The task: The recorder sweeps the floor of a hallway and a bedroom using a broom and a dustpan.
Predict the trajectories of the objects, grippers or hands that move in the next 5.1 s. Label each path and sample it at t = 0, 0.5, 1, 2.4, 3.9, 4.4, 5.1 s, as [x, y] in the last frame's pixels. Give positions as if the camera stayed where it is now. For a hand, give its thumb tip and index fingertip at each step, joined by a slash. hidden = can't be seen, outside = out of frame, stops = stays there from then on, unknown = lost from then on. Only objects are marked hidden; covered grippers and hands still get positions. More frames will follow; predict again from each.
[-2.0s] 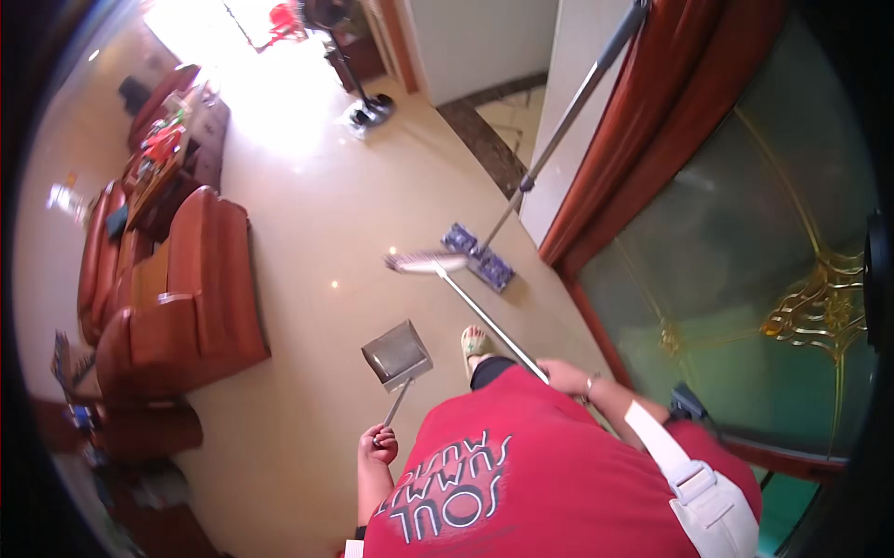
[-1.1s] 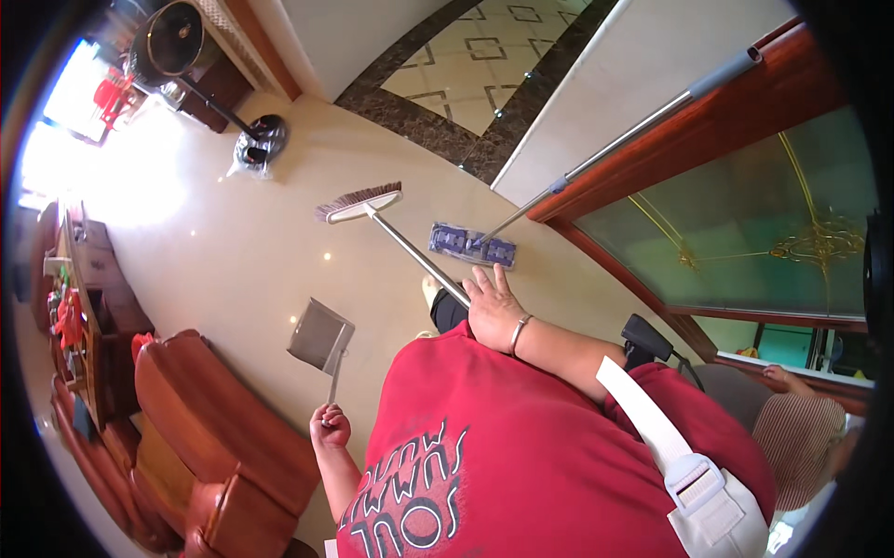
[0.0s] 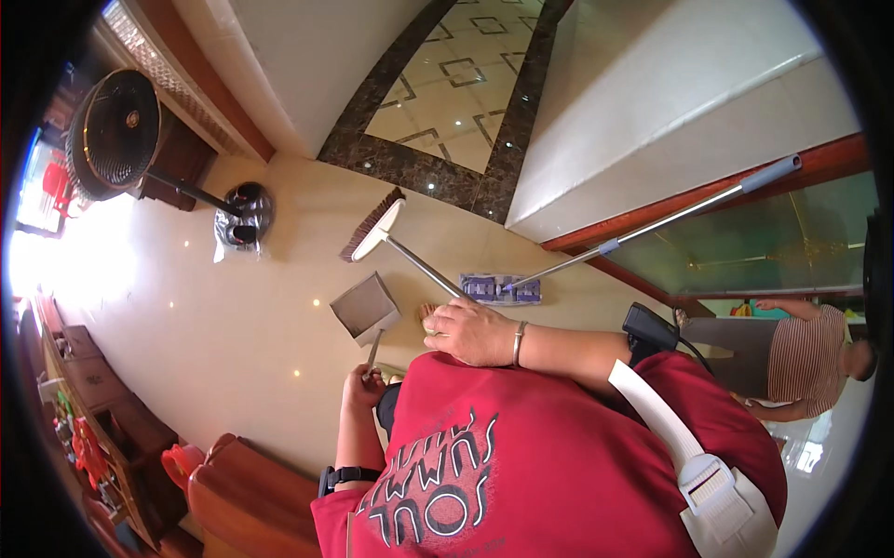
broom with white head and metal handle: [418, 261] [409, 275] [417, 260] [462, 250] [485, 234] [478, 211] [462, 208]
long-handled metal dustpan: [365, 308] [369, 300] [369, 300] [364, 298] [371, 124] [375, 104] [404, 85]
left hand: [366, 364]/[372, 368] [458, 316]/[464, 294] [468, 301]/[476, 312] [361, 334]/[369, 336] [331, 193]/[323, 190] [325, 134]/[320, 135] [415, 85]/[414, 90]
right hand: [446, 347]/[440, 343] [428, 356]/[425, 355] [435, 355]/[423, 351] [498, 323]/[499, 317] [478, 333]/[484, 331] [464, 276]/[472, 274] [427, 264]/[434, 269]

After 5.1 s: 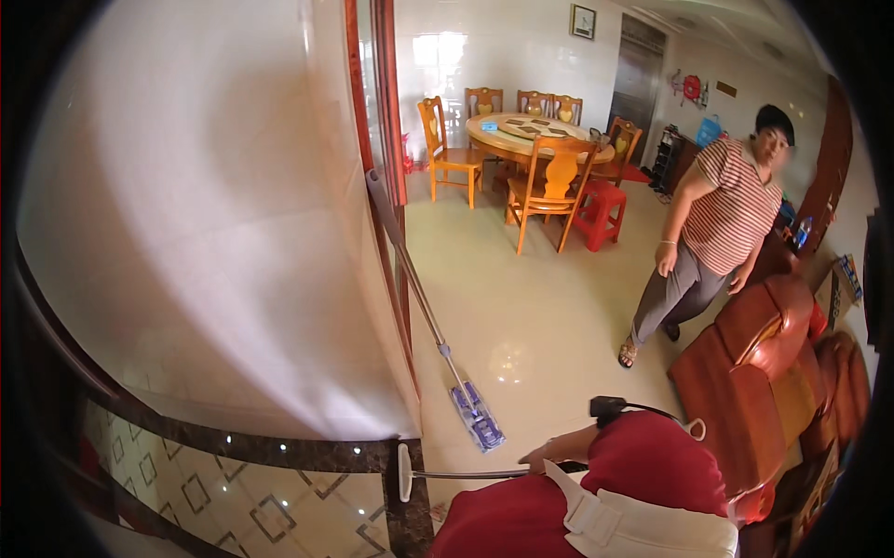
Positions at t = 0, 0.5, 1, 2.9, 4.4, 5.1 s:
broom with white head and metal handle: [465, 476] [466, 480] [338, 473] outside [315, 504] [177, 463]
long-handled metal dustpan: outside [366, 556] outside outside [173, 546] [132, 505]
left hand: outside/[395, 557] outside outside outside outside [156, 553]/[159, 551]
right hand: [530, 476]/[524, 470] [542, 477]/[528, 470] [406, 480]/[396, 473] [384, 555]/[371, 552] [378, 521]/[373, 504] [203, 468]/[203, 464]

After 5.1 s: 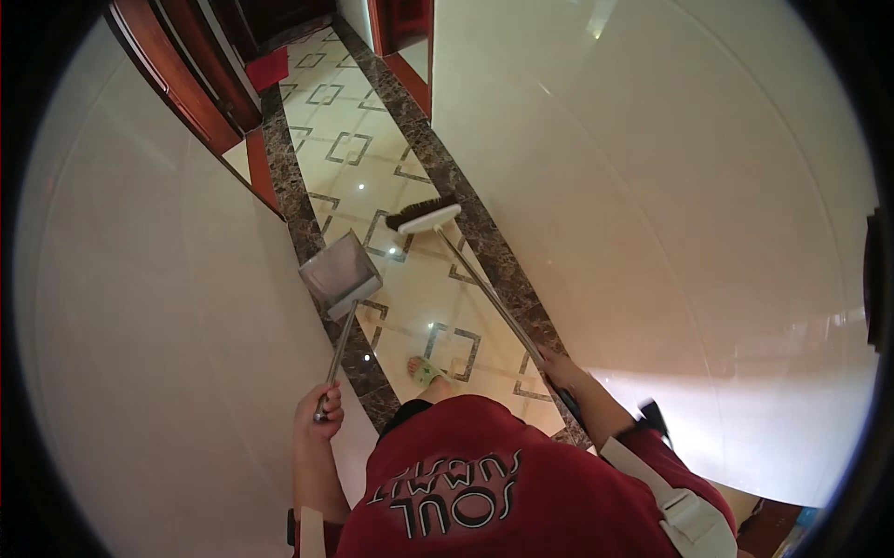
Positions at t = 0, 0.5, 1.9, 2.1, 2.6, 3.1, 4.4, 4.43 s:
broom with white head and metal handle: [485, 287] [458, 292] [422, 284] [379, 238] [435, 217] [414, 143] [314, 156] [311, 150]
long-handled metal dustpan: [339, 275] [307, 219] [271, 180] [281, 173] [273, 144] [288, 125] [242, 67] [243, 65]
left hand: [326, 385]/[332, 384] [303, 338]/[307, 340] [268, 302]/[274, 299] [265, 281]/[272, 280] [250, 222]/[256, 223] [254, 192]/[261, 194] [226, 106]/[231, 108] [227, 105]/[232, 106]
right hand: [535, 357]/[531, 343] [521, 354]/[517, 339] [497, 345]/[490, 324] [429, 285]/[425, 271] [514, 300]/[513, 280] [450, 184]/[450, 178] [359, 166]/[358, 163] [351, 162]/[350, 158]

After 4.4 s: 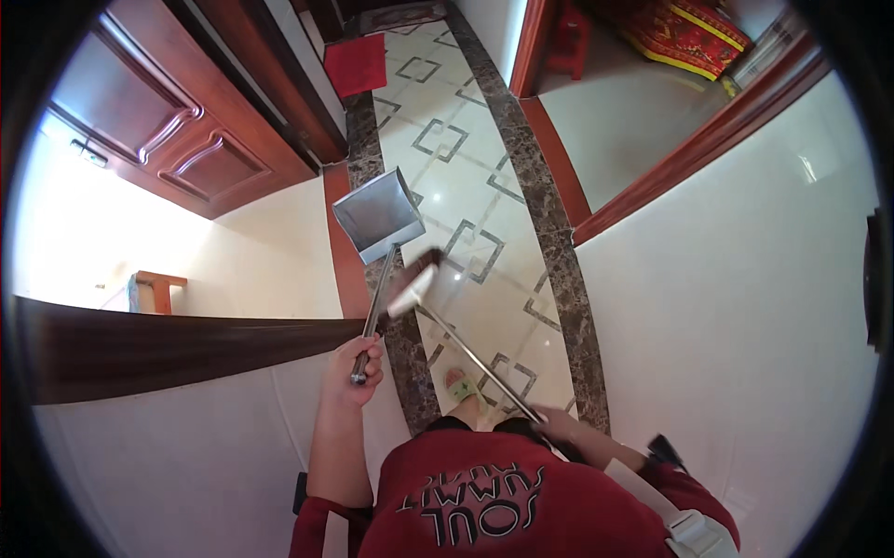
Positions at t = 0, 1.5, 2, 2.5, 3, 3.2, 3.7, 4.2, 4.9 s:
broom with white head and metal handle: [471, 354] [432, 175] [349, 215] [377, 206] [374, 143] [420, 160] [509, 275] [468, 136] [562, 208]
long-handled metal dustpan: [379, 216] [283, 153] [257, 124] [253, 136] [259, 147] [271, 143] [316, 153] [342, 149] [373, 139]
left hand: [366, 338]/[375, 338] [306, 212]/[311, 213] [309, 185]/[311, 187] [291, 213]/[297, 213] [283, 209]/[283, 211] [283, 204]/[286, 207] [307, 196]/[304, 201] [305, 197]/[308, 202] [331, 167]/[337, 170]
right hand: [531, 423]/[526, 403] [506, 205]/[490, 193] [445, 212]/[432, 207] [458, 182]/[448, 181] [450, 157]/[442, 150] [500, 186]/[491, 176] [606, 369]/[600, 355] [520, 220]/[522, 205] [617, 283]/[614, 277]

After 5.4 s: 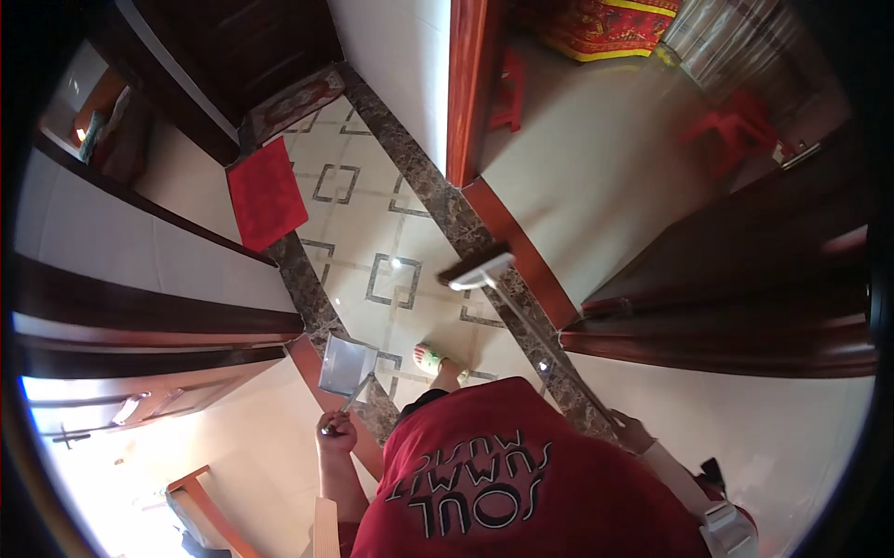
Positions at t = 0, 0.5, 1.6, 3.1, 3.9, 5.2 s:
broom with white head and metal handle: [539, 342] [499, 249] [405, 238] [395, 121] [382, 117] [355, 105]
long-handled metal dustpan: [348, 367] [336, 325] [316, 360] [275, 236] [239, 188] [251, 194]
left hand: [328, 411]/[335, 413] [325, 387]/[332, 389] [335, 422]/[337, 426] [271, 306]/[275, 302] [248, 236]/[250, 237] [240, 217]/[244, 219]
right hand: [607, 422]/[608, 409] [570, 298]/[566, 288] [500, 265]/[491, 246] [467, 93]/[460, 96] [428, 108]/[429, 101] [401, 90]/[397, 94]

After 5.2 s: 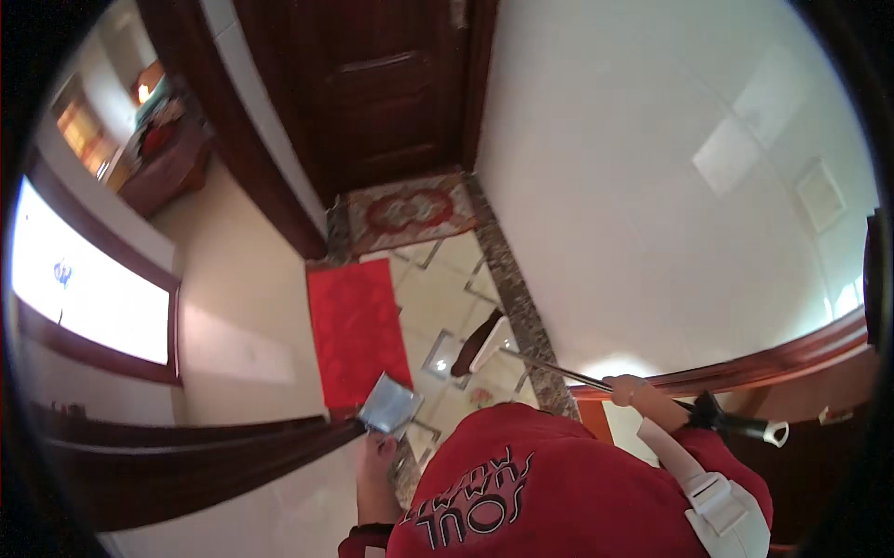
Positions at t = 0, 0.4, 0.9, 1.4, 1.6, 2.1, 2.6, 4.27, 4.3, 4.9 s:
broom with white head and metal handle: [555, 370] [470, 303] [500, 314] [514, 266] [537, 340] [484, 353] [571, 426] [570, 459] [574, 456] [550, 450]
long-handled metal dustpan: [390, 406] [377, 388] [381, 363] [397, 353] [395, 354] [397, 398] [427, 436] [480, 426] stops
left hand: [375, 434]/[379, 437] [375, 449]/[375, 439] [365, 424]/[367, 418] [368, 422]/[370, 416] [377, 425]/[377, 417] [394, 474]/[389, 465] [405, 505]/[403, 499] [437, 448]/[434, 450] [436, 448]/[431, 450] [429, 476]/[433, 474]
right hand: [617, 395]/[605, 384] [538, 340]/[523, 322] [559, 365]/[556, 349] [548, 321]/[539, 302] [574, 402]/[563, 386] [533, 403]/[527, 381] [632, 462]/[624, 445] [608, 538]/[609, 510] [610, 532]/[614, 504] [611, 516]/[605, 489]

